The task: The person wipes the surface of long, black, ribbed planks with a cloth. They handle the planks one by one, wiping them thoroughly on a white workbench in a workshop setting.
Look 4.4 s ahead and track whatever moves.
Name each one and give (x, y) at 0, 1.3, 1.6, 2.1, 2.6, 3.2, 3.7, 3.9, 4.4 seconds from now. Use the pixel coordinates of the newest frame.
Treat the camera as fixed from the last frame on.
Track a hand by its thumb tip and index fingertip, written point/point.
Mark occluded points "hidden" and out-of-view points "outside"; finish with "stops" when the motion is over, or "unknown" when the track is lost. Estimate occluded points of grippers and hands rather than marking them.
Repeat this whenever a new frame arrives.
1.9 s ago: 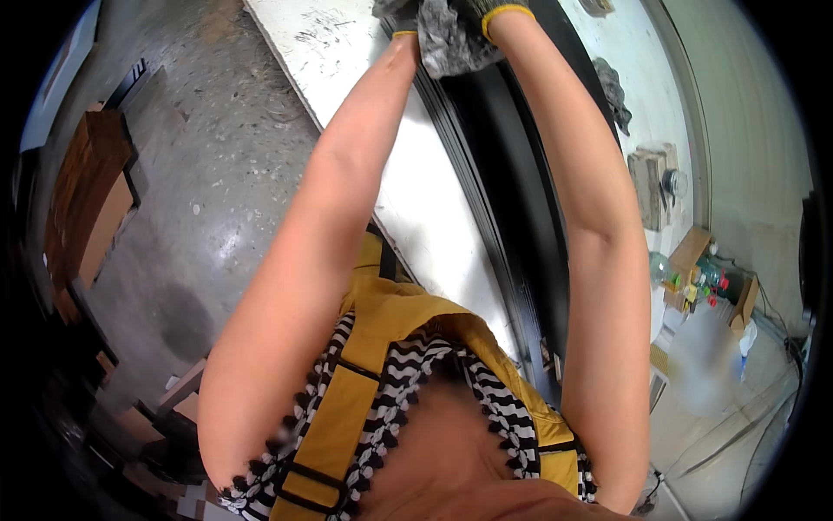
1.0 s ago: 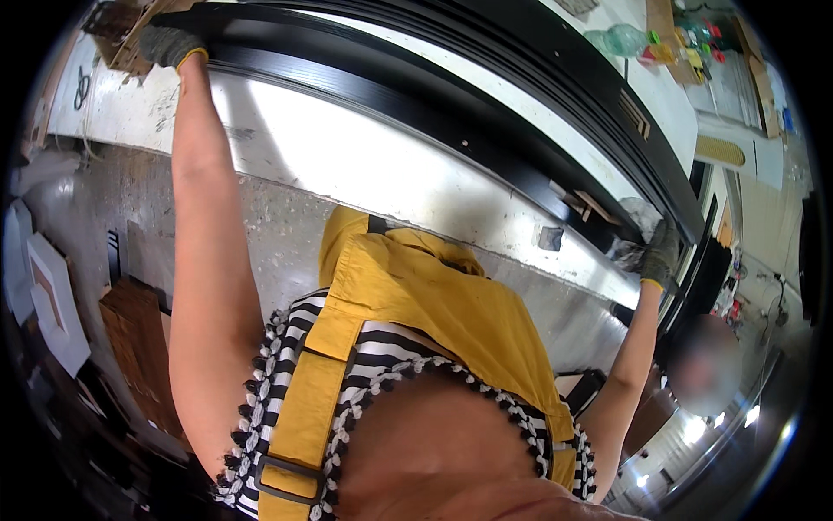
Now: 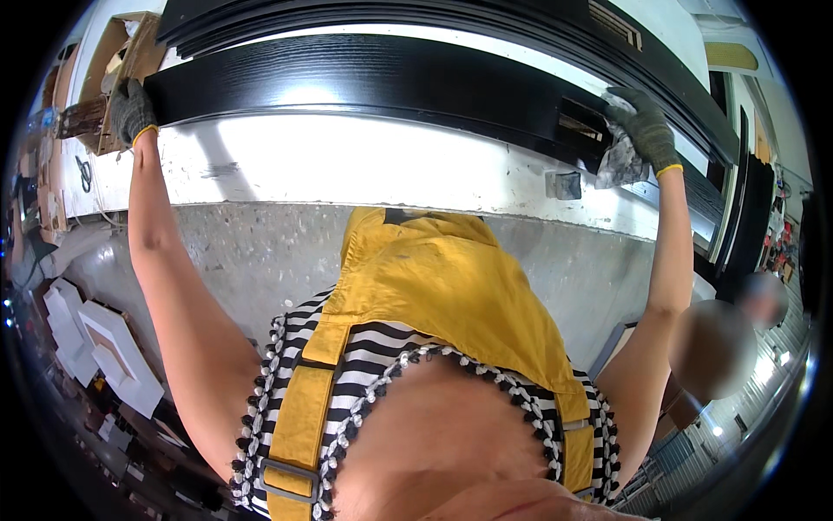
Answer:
grey-white crumpled cloth: (621, 154) (516, 100) (514, 88) (166, 105) (324, 69) (540, 84) (668, 175) (597, 127) (682, 169)
long black plank with rectangular cutout: (488, 94) (568, 126) stops
left hand: (136, 80)/(131, 83) (542, 111)/(530, 59) (521, 118)/(541, 87) (141, 89)/(143, 79) (349, 48)/(360, 19) (524, 28)/(537, 12) (536, 60)/(544, 56) (581, 91)/(593, 84) (565, 108)/(619, 106)
right hand: (611, 110)/(611, 93) (563, 96)/(571, 69) (592, 109)/(601, 89) (600, 109)/(606, 89) (595, 112)/(608, 93) (502, 94)/(514, 68) (670, 171)/(682, 167) (606, 130)/(624, 113) (682, 177)/(691, 171)

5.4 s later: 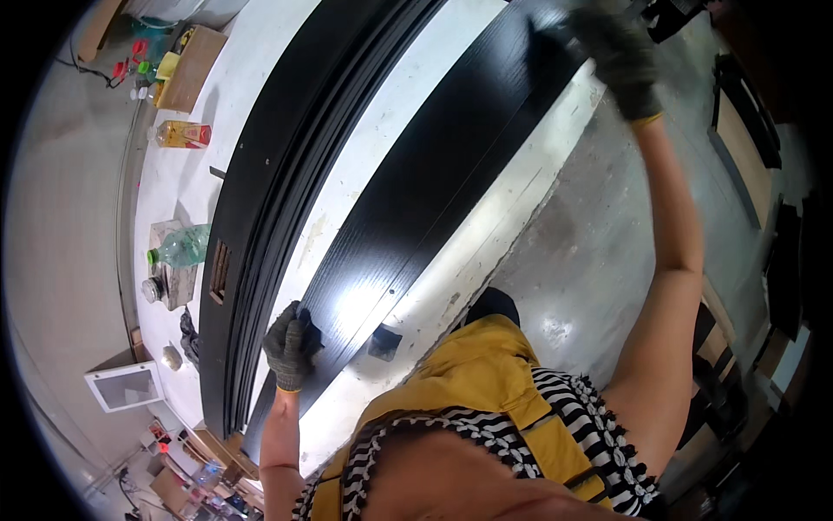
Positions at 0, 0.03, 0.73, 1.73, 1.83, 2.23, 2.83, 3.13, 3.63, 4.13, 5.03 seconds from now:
grey-white crumpled cloth: (573, 33) (527, 49) (478, 95) (349, 262) (367, 244) (500, 43) (545, 19) (445, 87) (435, 142) outside (358, 249)
left hand: (299, 323)/(298, 308) (302, 326)/(300, 311) (310, 332)/(298, 321) (295, 240)/(319, 221) (301, 243)/(316, 224) (320, 265)/(337, 234) (322, 260)/(340, 229) (318, 241)/(327, 210) (310, 244)/(303, 219) (295, 258)/(300, 224) (332, 214)/(300, 192)
right hand: (578, 20)/outside (551, 37)/(548, 10) (460, 76)/(461, 53) (331, 324)/(311, 297) (343, 301)/(329, 262) (525, 62)/(534, 36) (523, 5)/outside (431, 108)/(430, 78) (418, 172)/(409, 125) outside (356, 257)/(344, 224)

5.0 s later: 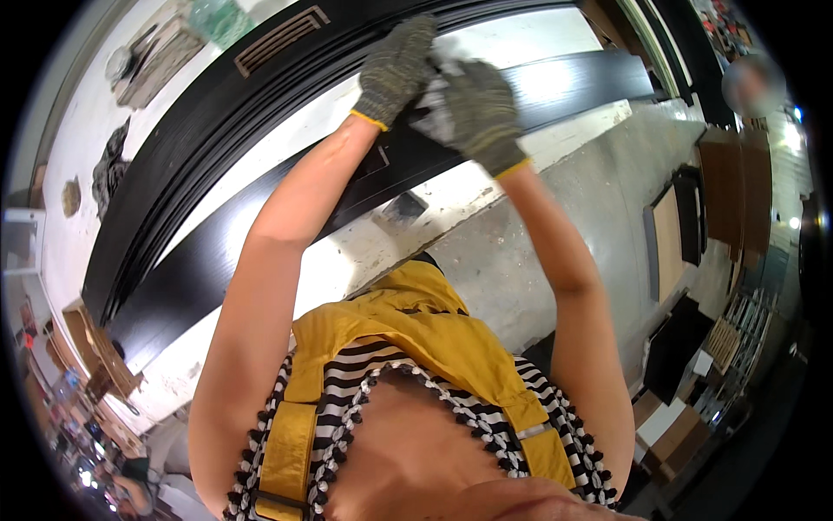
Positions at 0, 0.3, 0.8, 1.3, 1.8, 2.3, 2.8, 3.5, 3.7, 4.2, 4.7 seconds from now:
grey-white crumpled cloth: (440, 102) (470, 97) (430, 134) (340, 177) (218, 266) (244, 224) (166, 315) (204, 281) (155, 331) (196, 287) (266, 225)
left hand: (429, 63)/(437, 26) (466, 72)/(459, 39) (448, 134)/(436, 91) (346, 173)/(338, 129) (219, 269)/(208, 243) (265, 233)/(252, 207) (166, 314)/(156, 302) (229, 290)/(206, 267) (164, 327)/(148, 317) (131, 354)/(131, 342) (310, 219)/(277, 196)
right hand: (432, 107)/(446, 74) (499, 72)/(493, 52) (516, 75)/(522, 54) (407, 109)/(412, 74) (392, 116)/(392, 83) (340, 146)/(317, 116) (358, 133)/(333, 106) (351, 128)/(332, 101) (351, 129)/(335, 100) (343, 127)/(327, 101) (336, 127)/(320, 107)

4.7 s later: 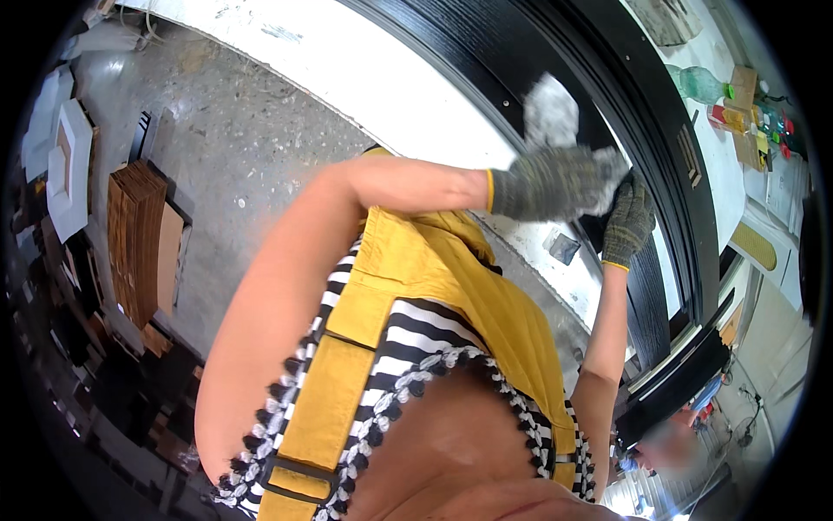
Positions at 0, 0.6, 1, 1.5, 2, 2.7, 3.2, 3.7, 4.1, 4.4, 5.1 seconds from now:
grey-white crumpled cloth: (562, 141) (548, 122) (570, 138) (568, 121) outside outside (457, 7) (544, 104) (410, 36) (466, 23) (461, 15)
small grey sanding sponge: (562, 247) (562, 247) (562, 247) (562, 247) (562, 247) (562, 247) (562, 247) (562, 247) (562, 247) (559, 237) (574, 195)
left hand: (573, 187)/(611, 171) (542, 144)/(571, 129) (566, 176)/(597, 166) (577, 148)/(602, 135) outside outside outside (551, 165)/(584, 146) outside outside (506, 55)/(526, 32)
right hand: (624, 190)/(634, 172) (621, 179)/(625, 162) (629, 187)/(627, 168) (626, 184)/(629, 165) (629, 190)/(627, 175) (568, 181)/(608, 144) (571, 172)/(607, 133) (584, 164)/(609, 138) (601, 297)/(607, 287) (548, 258)/(560, 231) (619, 224)/(592, 187)

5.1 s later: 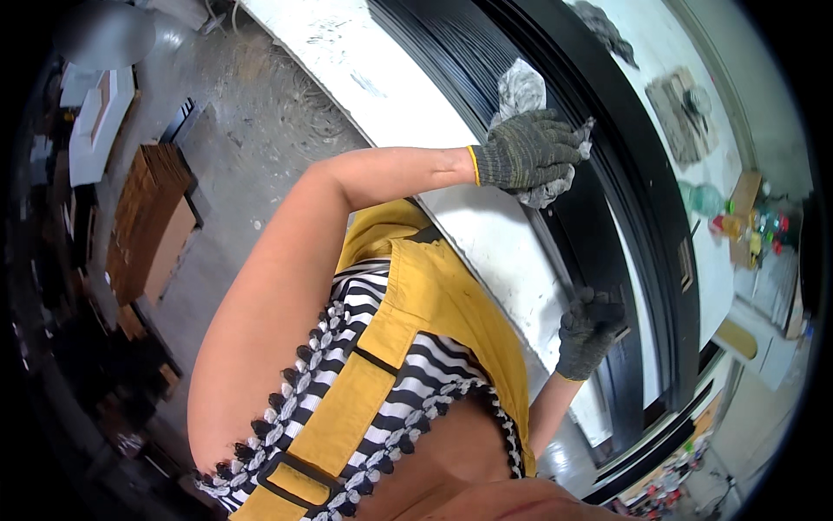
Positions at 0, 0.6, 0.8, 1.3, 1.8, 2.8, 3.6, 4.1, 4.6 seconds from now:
grey-white crumpled cloth: (536, 130) (530, 124) (525, 117) (527, 123) (527, 122) (519, 125) (392, 150) stops
small grey sanding sponge: (588, 300) outside outside outside outside outside (483, 5) hidden hidden
left hand: (564, 176)/(584, 158) (551, 186)/(567, 170) (552, 177)/(559, 166) (554, 175)/(562, 167) (554, 177)/(568, 165) (553, 169)/(569, 157) (401, 129)/(420, 117) (405, 137)/(422, 124) (406, 134)/(425, 125)
right hand: (620, 326)/(603, 293) outside outside outside outside outside (483, 12)/(493, 2) outside outside

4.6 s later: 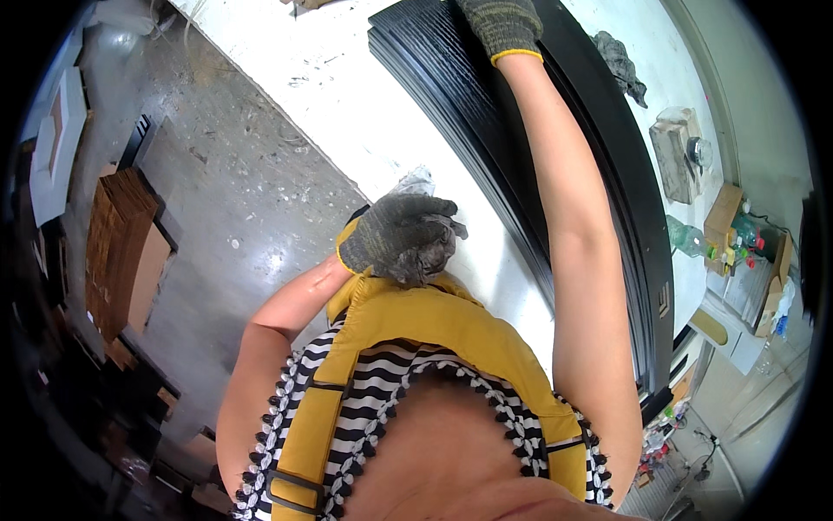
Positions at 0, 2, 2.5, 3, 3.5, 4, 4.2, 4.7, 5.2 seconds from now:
grey-white crumpled cloth: (427, 250) (540, 339) (599, 366) (598, 359) (597, 357) (597, 354) (596, 352) (597, 349) (600, 358)
small grey sanding sponge: hidden (618, 326) (626, 367) (627, 405) hidden hidden hidden hidden (582, 397)
left hand: (440, 233)/(455, 214) (548, 342)/(562, 325) (611, 372)/(621, 364) (606, 354)/(620, 349) (604, 350)/(617, 344) (607, 348)/(615, 343) (607, 344)/(616, 341) (607, 343)/(618, 340) (613, 356)/(623, 349)
right hand: outside (618, 328)/(621, 329) (625, 365)/(625, 366) (629, 404)/(623, 405) (628, 417)/(621, 420) (623, 420)/(615, 422) (609, 430)/(601, 432) (604, 435)/(599, 438) (579, 392)/(591, 400)

